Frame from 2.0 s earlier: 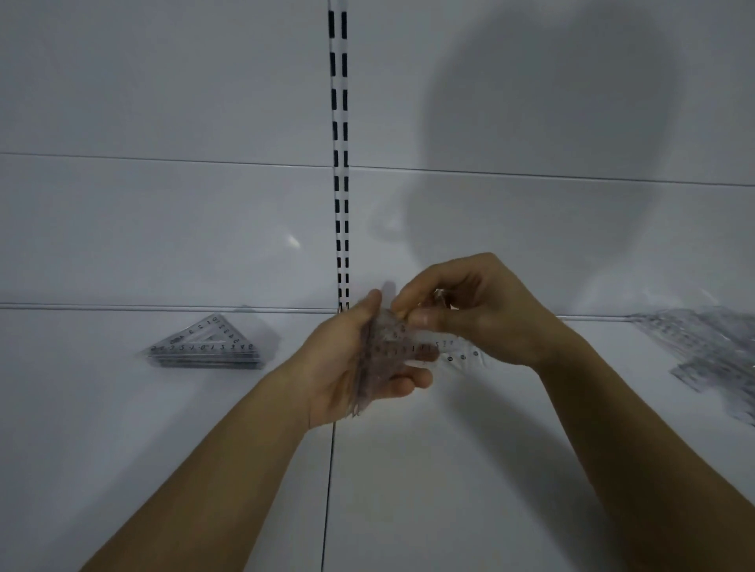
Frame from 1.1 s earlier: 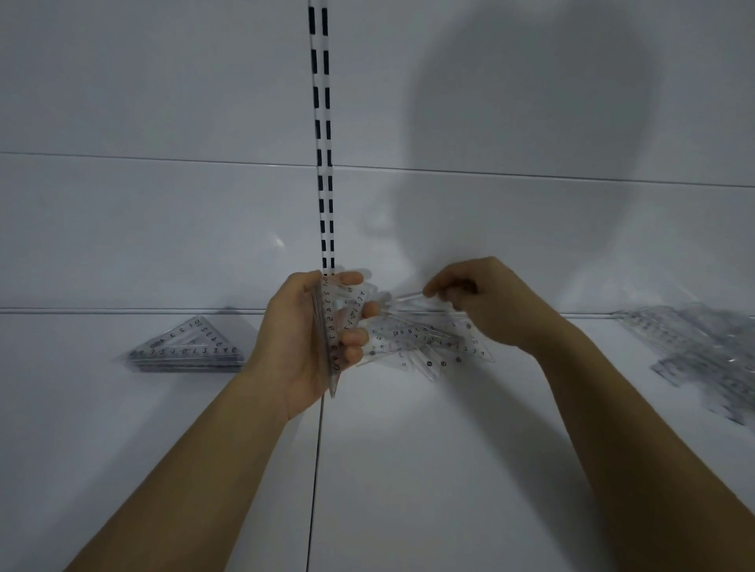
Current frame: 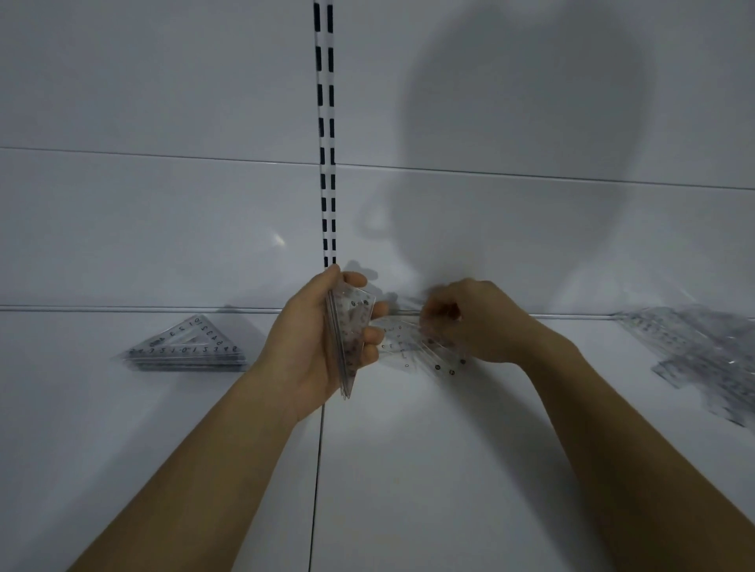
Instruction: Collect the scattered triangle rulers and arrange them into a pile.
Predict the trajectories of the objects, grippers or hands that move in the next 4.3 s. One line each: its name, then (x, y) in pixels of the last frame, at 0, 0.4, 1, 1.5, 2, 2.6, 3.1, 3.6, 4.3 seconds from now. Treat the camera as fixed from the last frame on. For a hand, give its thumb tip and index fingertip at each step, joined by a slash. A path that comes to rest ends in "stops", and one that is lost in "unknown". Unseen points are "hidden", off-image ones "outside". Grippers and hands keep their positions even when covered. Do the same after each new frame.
stack of clear triangle rulers: (349, 330) (348, 327) (362, 328) (334, 301) (350, 320) (367, 334) (358, 325) (327, 302) (349, 323)
clear triangle ruler: (422, 323) (452, 270) (372, 314) hidden hidden hidden hidden hidden hidden
clear triangle ruler: hidden hidden hidden (401, 332) (430, 291) (423, 254) (364, 299) hidden hidden
clear triangle ruler: hidden hidden hidden hidden (400, 376) (400, 376) (400, 376) (400, 376) (407, 336)
left hand: (345, 266)/(371, 282) (342, 269)/(383, 289) (332, 271)/(371, 270) (309, 245)/(347, 247) (326, 255)/(372, 270) (351, 269)/(401, 285) (317, 262)/(371, 259) (289, 240)/(343, 244) (363, 270)/(376, 268)
right hand: (428, 324)/(431, 326) (464, 251)/(432, 244) (390, 306)/(379, 295) (403, 348)/(413, 322) (441, 280)/(423, 271) (434, 259)/(430, 252) (389, 307)/(384, 302) (392, 333)/(391, 311) (411, 276)/(398, 289)

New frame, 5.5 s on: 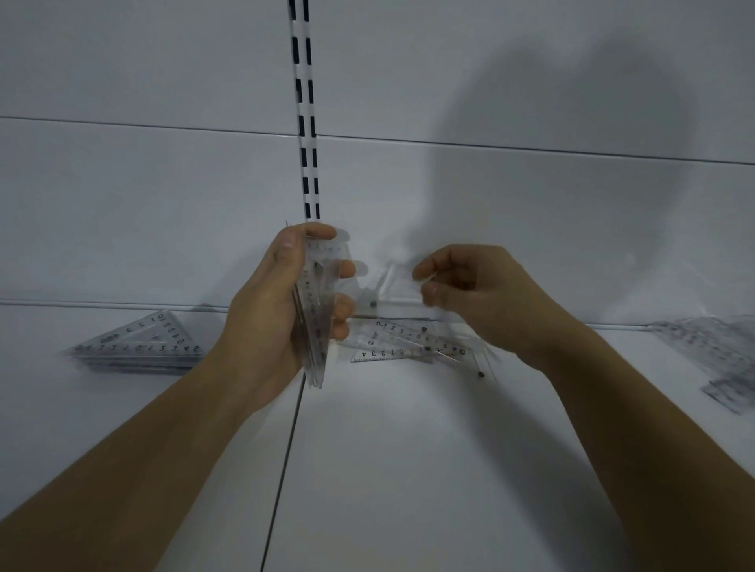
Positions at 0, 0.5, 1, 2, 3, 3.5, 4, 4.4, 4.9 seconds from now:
stack of clear triangle rulers: (316, 307) (340, 322) (350, 332) (335, 318) (334, 338) (346, 341) (331, 327) (333, 317) (313, 313)
clear triangle ruler: (403, 295) (370, 264) (372, 282) (382, 235) (384, 260) (389, 268) (394, 246) (346, 307) hidden
left hand: (299, 233)/(340, 238) (331, 254)/(357, 232) (356, 272)/(368, 239) (331, 252)/(356, 241) (355, 273)/(366, 243) (371, 296)/(377, 261) (302, 236)/(350, 248) (322, 229)/(348, 236) (313, 230)/(337, 236)
right hand: (426, 288)/(417, 282) (398, 271)/(398, 294) (386, 270)/(402, 290) (416, 249)/(425, 234) (376, 273)/(394, 281) (372, 282)/(401, 286) (395, 260)/(385, 286) (351, 306)/(346, 302) (398, 288)/(398, 278)

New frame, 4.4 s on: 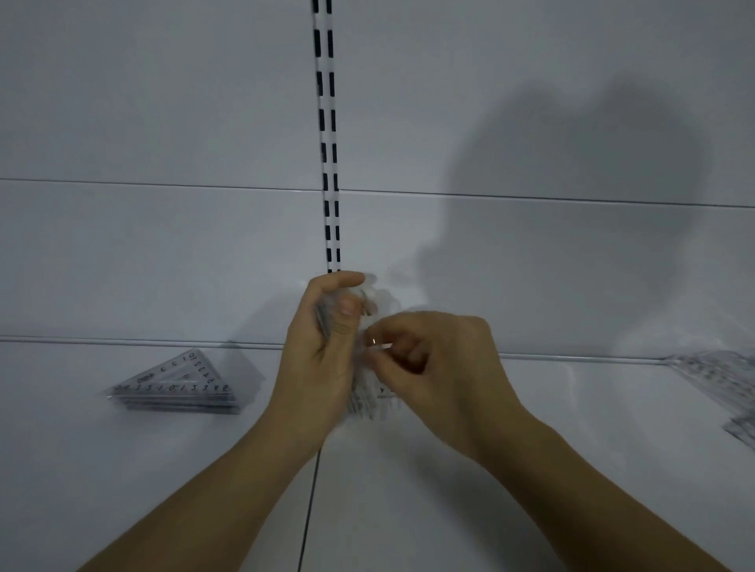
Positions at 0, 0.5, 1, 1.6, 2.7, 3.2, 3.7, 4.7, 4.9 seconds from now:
stack of clear triangle rulers: (357, 360) (338, 355) (355, 366) (336, 335) (362, 389) (369, 380) (344, 357) (352, 380) (358, 377)
clear triangle ruler: hidden (416, 371) (416, 371) (401, 373) (387, 359) (395, 339) hidden hidden hidden
clear triangle ruler: hidden hidden hidden hidden (440, 375) (440, 375) (406, 361) (389, 341) (383, 357)
left hand: (348, 280)/(370, 281) (340, 280)/(359, 280) (398, 318)/(387, 303) (378, 301)/(367, 292) (370, 304)/(416, 332) (367, 291)/(416, 310) (328, 275)/(368, 292) (357, 289)/(402, 329) (394, 340)/(419, 331)
right hand: (372, 346)/(368, 342) (416, 326)/(416, 316) (418, 389)/(421, 365) (429, 383)/(429, 383) (432, 332)/(418, 340) (418, 318)/(430, 316) (423, 361)/(422, 359) (436, 326)/(431, 322) (437, 322)/(411, 315)

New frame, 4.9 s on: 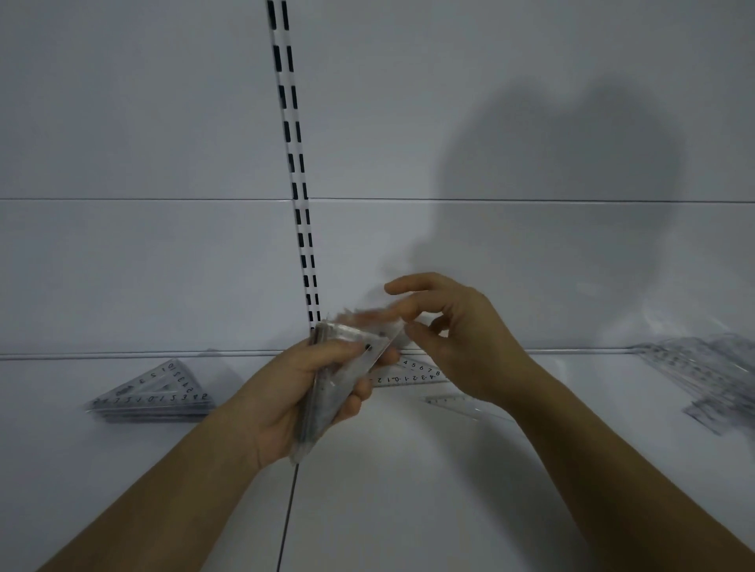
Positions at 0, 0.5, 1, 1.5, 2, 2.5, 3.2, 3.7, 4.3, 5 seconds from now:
stack of clear triangle rulers: (334, 380) (311, 370) (316, 357) (327, 342) (308, 338) (325, 344) (328, 357) (328, 356) (259, 329) (121, 394)
clear triangle ruler: (407, 373) (388, 371) (392, 370) (393, 371) (352, 265) (303, 320) hidden hidden hidden hidden
clear triangle ruler: (470, 407) (470, 407) (470, 407) (470, 407) (470, 407) (470, 407) (423, 356) (426, 319) (365, 313) outside
left hand: (367, 343)/(393, 333) (346, 317)/(331, 316) (358, 307)/(349, 312) (381, 358)/(365, 305) (322, 294)/(316, 278) (331, 307)/(336, 276) (286, 281)/(354, 287) (301, 280)/(352, 280) (266, 259)/(278, 260) (52, 293)/(175, 296)
right hand: (412, 322)/(384, 317) (386, 377)/(404, 355) (393, 373)/(415, 356) (396, 378)/(412, 350) (385, 299)/(396, 310) (398, 322)/(402, 316) (440, 359)/(436, 348) (453, 285)/(441, 280) (427, 298)/(417, 287) (164, 365)/(163, 355)

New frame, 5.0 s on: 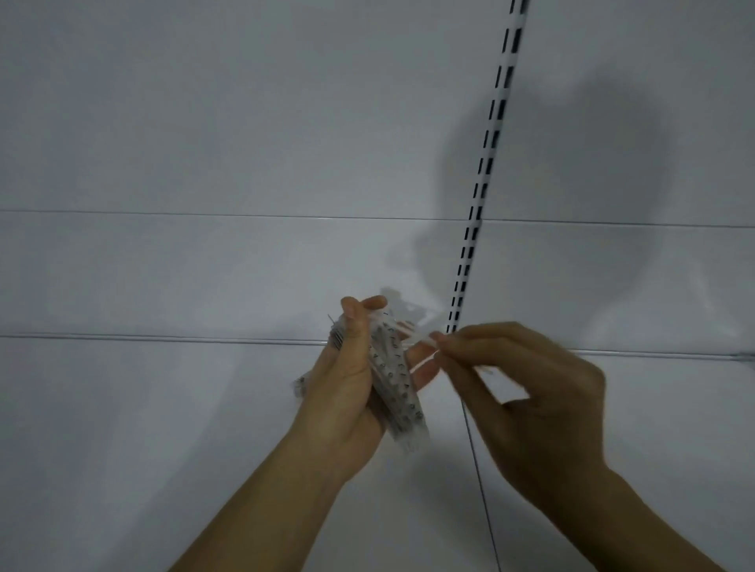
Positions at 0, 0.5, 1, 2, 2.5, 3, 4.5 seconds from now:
stack of clear triangle rulers: (389, 375) (451, 328) (621, 351) (581, 329) (632, 406) (653, 404) (628, 402)
clear triangle ruler: (419, 336) hidden hidden (732, 317) (721, 380) hidden hidden
left hand: (360, 299)/(399, 300) (510, 338)/(458, 251) (621, 372)/(646, 268) (649, 351)/(597, 284) (687, 330)/(646, 332) (680, 416)/(701, 336) (663, 437)/(650, 297)
right hand: (443, 357)/(440, 349) (529, 365)/(539, 311) (628, 397)/(633, 329) (751, 307)/(733, 333) (672, 317)/(668, 329) (673, 332)/(643, 332) (667, 388)/(631, 369)

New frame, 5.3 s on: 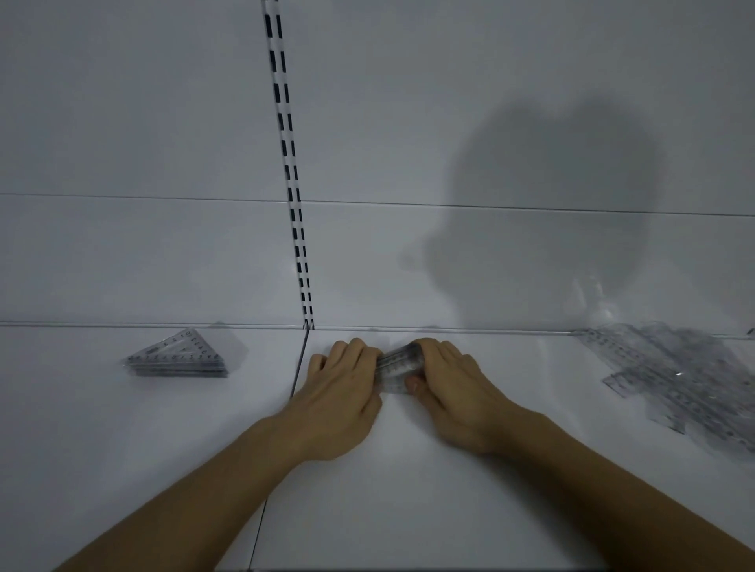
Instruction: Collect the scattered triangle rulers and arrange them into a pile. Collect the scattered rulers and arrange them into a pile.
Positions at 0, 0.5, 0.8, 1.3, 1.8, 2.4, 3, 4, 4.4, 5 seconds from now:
stack of clear triangle rulers: (396, 366) (396, 361) (392, 359) (391, 354) (382, 352) (377, 368) (373, 367) (358, 367) stops
clear straight ruler: hidden hidden hidden hidden hidden hidden hidden (654, 368) (635, 359) (672, 306)
left hand: (373, 387)/(381, 367) (374, 371)/(356, 377) (363, 378)/(345, 369) (352, 366)/(347, 351) (348, 367)/(330, 353) (310, 387)/(293, 379) (304, 384)/(291, 386) (586, 358)/(559, 349) (576, 342)/(583, 347) (671, 328)/(657, 333)
right hand: (411, 376)/(406, 365) (406, 362)/(410, 349) (400, 361)/(403, 343) (406, 363)/(410, 334) (424, 373)/(431, 352) (419, 391)/(437, 387) (421, 387)/(432, 385) (688, 352)/(688, 347) (623, 356)/(628, 349) (656, 293)/(650, 306)

